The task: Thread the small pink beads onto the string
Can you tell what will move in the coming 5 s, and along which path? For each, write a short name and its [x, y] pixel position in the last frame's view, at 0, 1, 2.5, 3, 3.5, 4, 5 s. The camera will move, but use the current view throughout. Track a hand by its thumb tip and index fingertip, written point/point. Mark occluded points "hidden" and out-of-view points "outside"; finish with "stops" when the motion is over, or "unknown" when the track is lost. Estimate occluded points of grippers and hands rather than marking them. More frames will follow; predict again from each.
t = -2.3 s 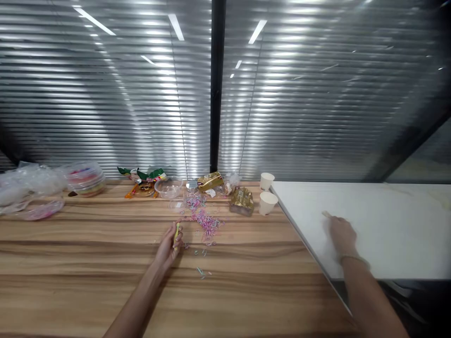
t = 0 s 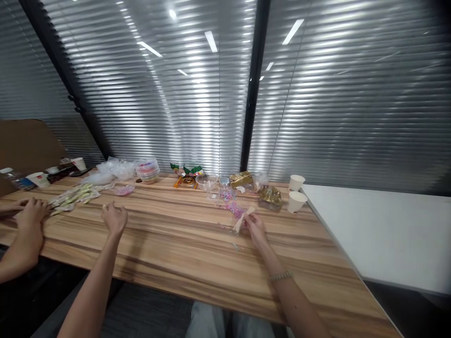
beige ribbon bow: [244, 218] [241, 214] [234, 224] [231, 221] [231, 223] [232, 224] [246, 218]
left hand: [127, 206]/[121, 201] [233, 219]/[235, 221] [234, 226]/[233, 223] [229, 216]/[231, 217] [231, 220]/[230, 221] [232, 221]/[229, 221] [228, 215]/[228, 219]
right hand: [244, 214]/[244, 215] [244, 212]/[243, 219] [233, 220]/[232, 228] [232, 223]/[228, 226] [231, 224]/[228, 223] [230, 226]/[229, 225] [246, 221]/[245, 217]

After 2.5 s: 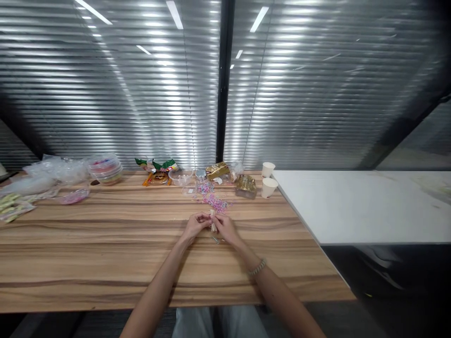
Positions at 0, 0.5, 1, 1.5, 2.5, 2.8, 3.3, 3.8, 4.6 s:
beige ribbon bow: [213, 220] [210, 217] [210, 219] [210, 220] [224, 211] stops
left hand: [213, 222]/[212, 218] [207, 213]/[210, 213] [209, 216]/[208, 217] [210, 217]/[207, 217] [206, 212]/[206, 215] [206, 212]/[207, 215] [205, 211]/[206, 216] [206, 212]/[206, 216] [212, 217]/[213, 216]
right hand: [211, 216]/[211, 224] [210, 219]/[207, 223] [209, 220]/[206, 220] [209, 222]/[207, 221] [225, 214]/[223, 210] [224, 217]/[220, 211] [224, 216]/[221, 210] [223, 216]/[220, 213] [213, 215]/[213, 218]

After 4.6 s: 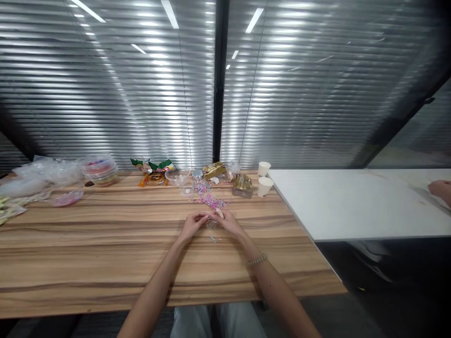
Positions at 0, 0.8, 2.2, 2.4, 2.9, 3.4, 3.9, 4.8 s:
beige ribbon bow: [219, 213] [212, 214] [207, 217] [208, 214] [213, 211] [205, 217] [207, 219] [209, 216]

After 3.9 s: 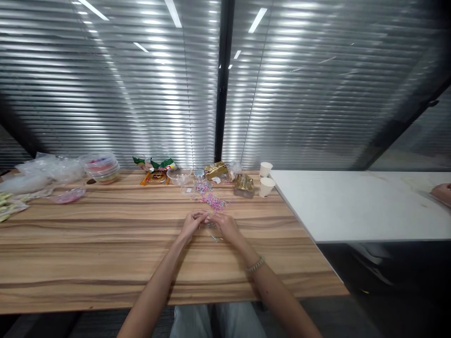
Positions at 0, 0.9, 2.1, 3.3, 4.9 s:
beige ribbon bow: [208, 219] [210, 216] [225, 209] [219, 213] [216, 211]
left hand: [209, 214]/[208, 216] [208, 215]/[207, 213] [201, 219]/[199, 218] [206, 216]/[205, 215] [208, 214]/[208, 210]
right hand: [212, 222]/[206, 222] [211, 216]/[210, 216] [222, 206]/[221, 212] [213, 216]/[216, 218] [215, 211]/[210, 216]

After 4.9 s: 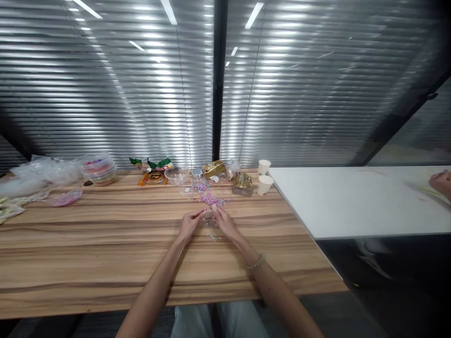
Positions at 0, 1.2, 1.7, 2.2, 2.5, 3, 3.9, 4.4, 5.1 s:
beige ribbon bow: [214, 209] [209, 218] [210, 216] [213, 211] [213, 211] [206, 217] [204, 221] [206, 217] [208, 212]
left hand: [206, 213]/[206, 209] [210, 221]/[211, 214] [210, 219]/[211, 216] [213, 219]/[214, 221] [213, 219]/[213, 224] [207, 215]/[206, 220] [202, 211]/[202, 210] [202, 210]/[202, 209] [207, 217]/[207, 213]
right hand: [213, 210]/[208, 215] [209, 218]/[211, 228] [210, 216]/[206, 222] [214, 210]/[214, 216] [214, 210]/[216, 218] [207, 217]/[205, 223] [206, 223]/[202, 225] [207, 219]/[204, 222] [209, 218]/[209, 210]

